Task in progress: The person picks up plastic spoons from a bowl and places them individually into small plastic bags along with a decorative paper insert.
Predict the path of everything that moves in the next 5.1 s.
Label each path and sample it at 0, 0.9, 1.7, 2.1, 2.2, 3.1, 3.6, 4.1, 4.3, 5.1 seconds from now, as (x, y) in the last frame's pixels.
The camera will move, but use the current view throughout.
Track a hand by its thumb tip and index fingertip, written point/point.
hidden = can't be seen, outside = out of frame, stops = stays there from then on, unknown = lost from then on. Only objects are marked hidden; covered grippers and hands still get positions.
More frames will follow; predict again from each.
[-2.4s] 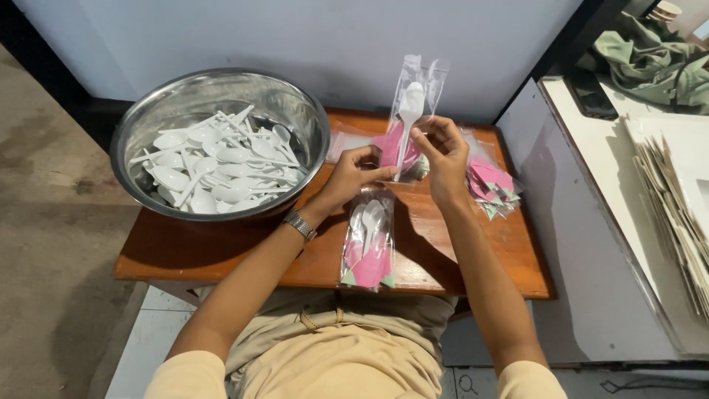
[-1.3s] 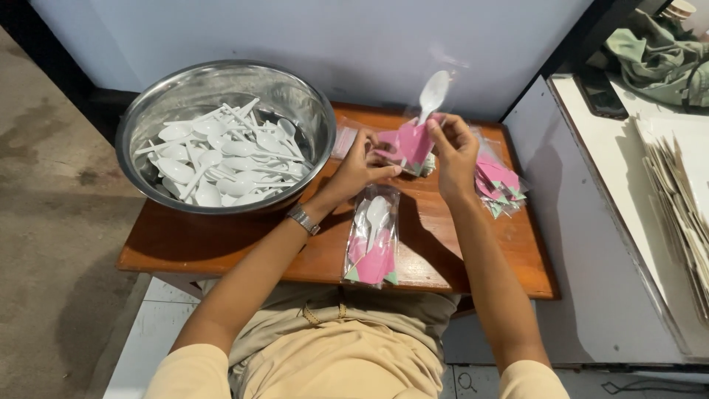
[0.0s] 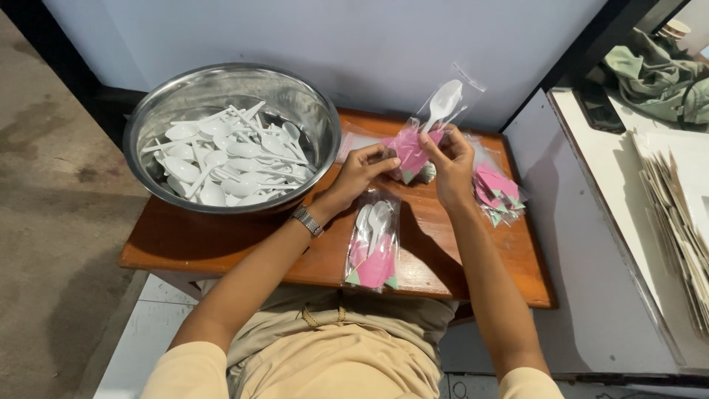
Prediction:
clear bag with spoon and pink insert: (431, 126) (428, 123) (404, 155) (400, 155) (395, 154) (443, 160) (401, 179) (385, 218) (385, 231) (385, 231)
left hand: (403, 162)/(403, 158) (399, 156)/(400, 148) (404, 173)/(400, 153) (407, 162)/(401, 157) (405, 156)/(399, 154) (403, 152)/(406, 157) (384, 137)/(391, 157) (404, 194)/(395, 182) (402, 211)/(405, 167) (407, 172)/(405, 169)
right hand: (421, 135)/(426, 132) (433, 130)/(424, 139) (411, 147)/(411, 145) (414, 141)/(414, 134) (410, 143)/(411, 141) (441, 144)/(437, 124) (412, 164)/(422, 130) (426, 144)/(421, 134) (439, 135)/(434, 129) (416, 157)/(413, 155)

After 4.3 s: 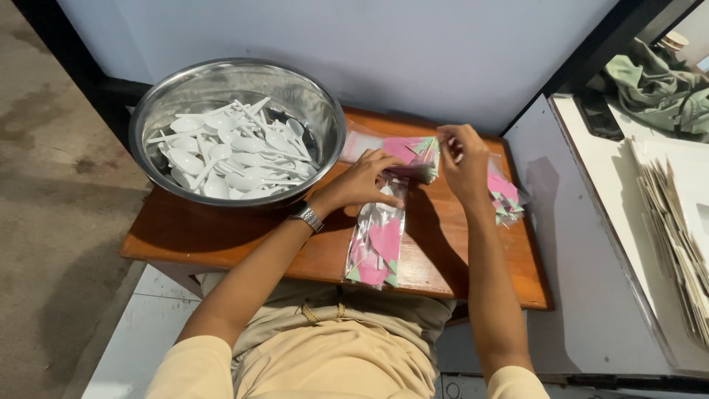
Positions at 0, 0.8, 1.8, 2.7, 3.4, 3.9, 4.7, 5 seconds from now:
clear bag with pink insert: (391, 149) (391, 151) (374, 168) (373, 179) (381, 176) (392, 171) stops
white plastic spoon: hidden hidden (295, 143) (425, 103) (473, 120) (467, 119) (451, 124) (447, 126)
left hand: (401, 214)/(405, 170) (407, 175)/(405, 172) (351, 163)/(357, 153) (399, 157)/(397, 157) (394, 156)/(402, 148) (408, 160)/(407, 155) (404, 160)/(401, 152) (402, 160)/(400, 157)
right hand: (439, 139)/(435, 133) (416, 161)/(413, 158) (293, 146)/(298, 141) (439, 91)/(448, 75) (490, 104)/(485, 103) (423, 176)/(423, 171) (475, 106)/(475, 95) (467, 107)/(468, 96)

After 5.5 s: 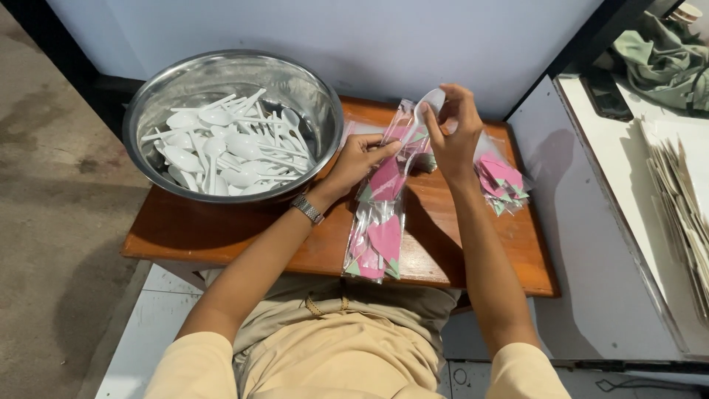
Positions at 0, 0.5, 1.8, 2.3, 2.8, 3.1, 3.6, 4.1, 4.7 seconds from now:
clear bag with pink insert: (395, 158) (394, 158) (423, 135) (397, 103) (384, 102) (383, 100) (389, 103) (391, 97) (400, 96)
white plastic spoon: (417, 126) (399, 141) (422, 127) (392, 97) (382, 99) (380, 100) (386, 105) (389, 95) (396, 96)
left hand: (405, 145)/(407, 142) (398, 142)/(398, 137) (412, 159)/(412, 159) (399, 139)/(396, 138) (399, 136)/(394, 127) (400, 136)/(395, 131) (407, 144)/(398, 134) (399, 136)/(396, 127) (400, 137)/(398, 129)
right hand: (426, 101)/(442, 86) (433, 98)/(412, 103) (446, 94)/(444, 98) (404, 145)/(402, 127) (404, 142)/(406, 127) (407, 141)/(409, 122) (411, 141)/(410, 127) (409, 138)/(412, 133) (417, 139)/(421, 137)

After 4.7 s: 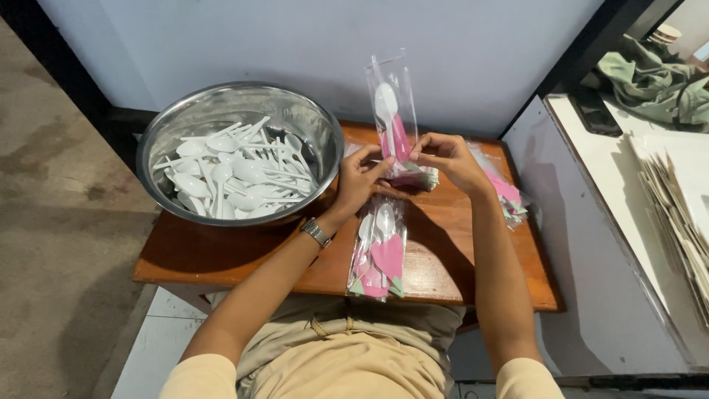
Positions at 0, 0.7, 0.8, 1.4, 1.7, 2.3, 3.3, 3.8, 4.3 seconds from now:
clear bag with pink insert: (392, 121) (406, 127) (412, 128) (402, 150) (401, 160) (427, 254) (419, 254) stops
white plastic spoon: (389, 121) (403, 128) (407, 129) (403, 148) (402, 156) (427, 250) stops
clear bag with pink insert: (390, 162) (390, 162) (390, 162) (390, 162) (390, 162) (390, 162) (391, 162) (395, 159) (377, 172)
left hand: (394, 159)/(392, 151) (398, 162)/(397, 158) (399, 163)/(396, 155) (396, 169)/(388, 146) (402, 166)/(389, 145) (385, 270)/(362, 226) (397, 168)/(398, 167) (394, 170)/(399, 166) (379, 141)/(390, 141)
right hand: (410, 161)/(414, 158) (412, 145)/(414, 147) (411, 148)/(417, 146) (411, 139)/(417, 131) (410, 156)/(421, 114) (436, 249)/(445, 202) (420, 184)/(409, 170) (415, 150)/(412, 151) (397, 176)/(393, 173)

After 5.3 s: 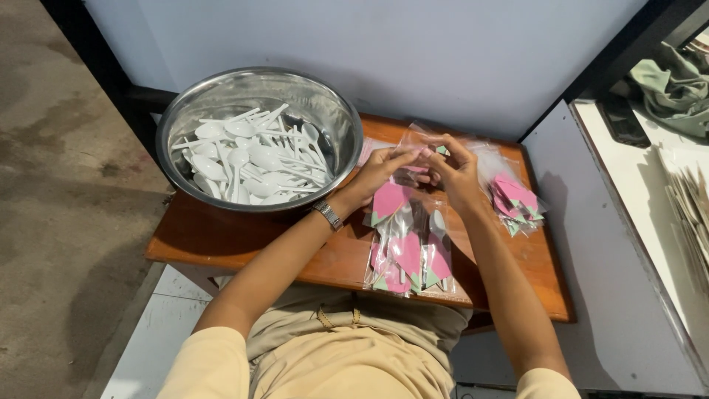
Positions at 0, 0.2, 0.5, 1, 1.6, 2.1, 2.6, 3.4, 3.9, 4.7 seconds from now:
clear bag with pink insert: (398, 182) (402, 181) (412, 197) (411, 195) (412, 181) (412, 172) (422, 175) (424, 185) (421, 187) (409, 182)
white plastic spoon: hidden hidden hidden (239, 171) (293, 93) (443, 113) (499, 118) (470, 148) (444, 157) (414, 175)
left hand: (419, 146)/(427, 153) (409, 141)/(434, 168) (424, 188)/(428, 181) (424, 191)/(428, 182) (418, 171)/(421, 159) (420, 160)/(421, 157) (431, 166)/(427, 162) (439, 175)/(438, 170) (436, 178)/(436, 170) (421, 165)/(425, 170)
right hand: (425, 149)/(425, 140) (450, 151)/(449, 153) (479, 109)/(472, 102) (265, 188)/(232, 172) (288, 104)/(283, 110) (460, 135)/(467, 111) (525, 119)/(524, 112) (499, 124)/(487, 127) (452, 134)/(469, 130) (422, 164)/(432, 121)

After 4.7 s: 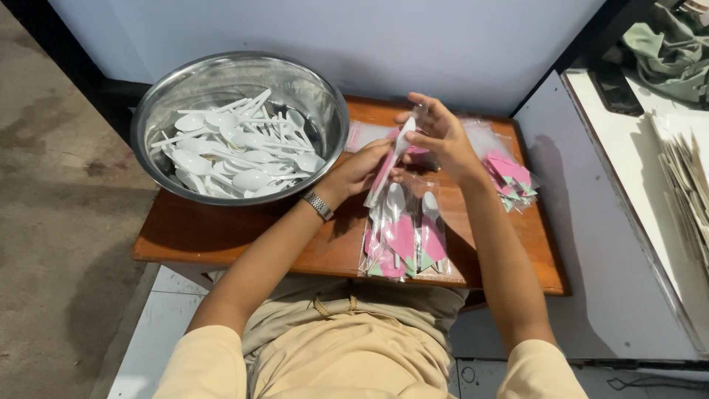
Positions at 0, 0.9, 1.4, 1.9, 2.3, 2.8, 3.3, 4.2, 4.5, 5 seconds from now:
clear bag with pink insert: (393, 158) (427, 128) (425, 128) (435, 134) (435, 192) (428, 225) stops
white plastic spoon: (398, 151) (425, 126) (421, 124) (438, 131) (430, 184) (435, 215) (435, 215) (435, 215) hidden hidden
clear bag with pink insert: (390, 139) (390, 139) (390, 139) (390, 139) (390, 139) (390, 139) (389, 140) (367, 140) (378, 152) (360, 142)
left hand: (405, 140)/(410, 145) (420, 152)/(414, 134) (417, 144)/(413, 139) (409, 131)/(421, 135) (408, 135)/(408, 131) (422, 169)/(420, 164) (416, 148)/(411, 155) (396, 114)/(406, 117) (392, 133)/(401, 138) (401, 133)/(401, 133)
right hand: (405, 139)/(414, 93) (441, 104)/(445, 89) (464, 92)/(441, 93) (428, 126)/(432, 100) (434, 174)/(431, 152) (441, 154)/(447, 175) (419, 151)/(414, 145) (411, 130)/(413, 131) (294, 145)/(298, 142) (268, 160)/(266, 145)

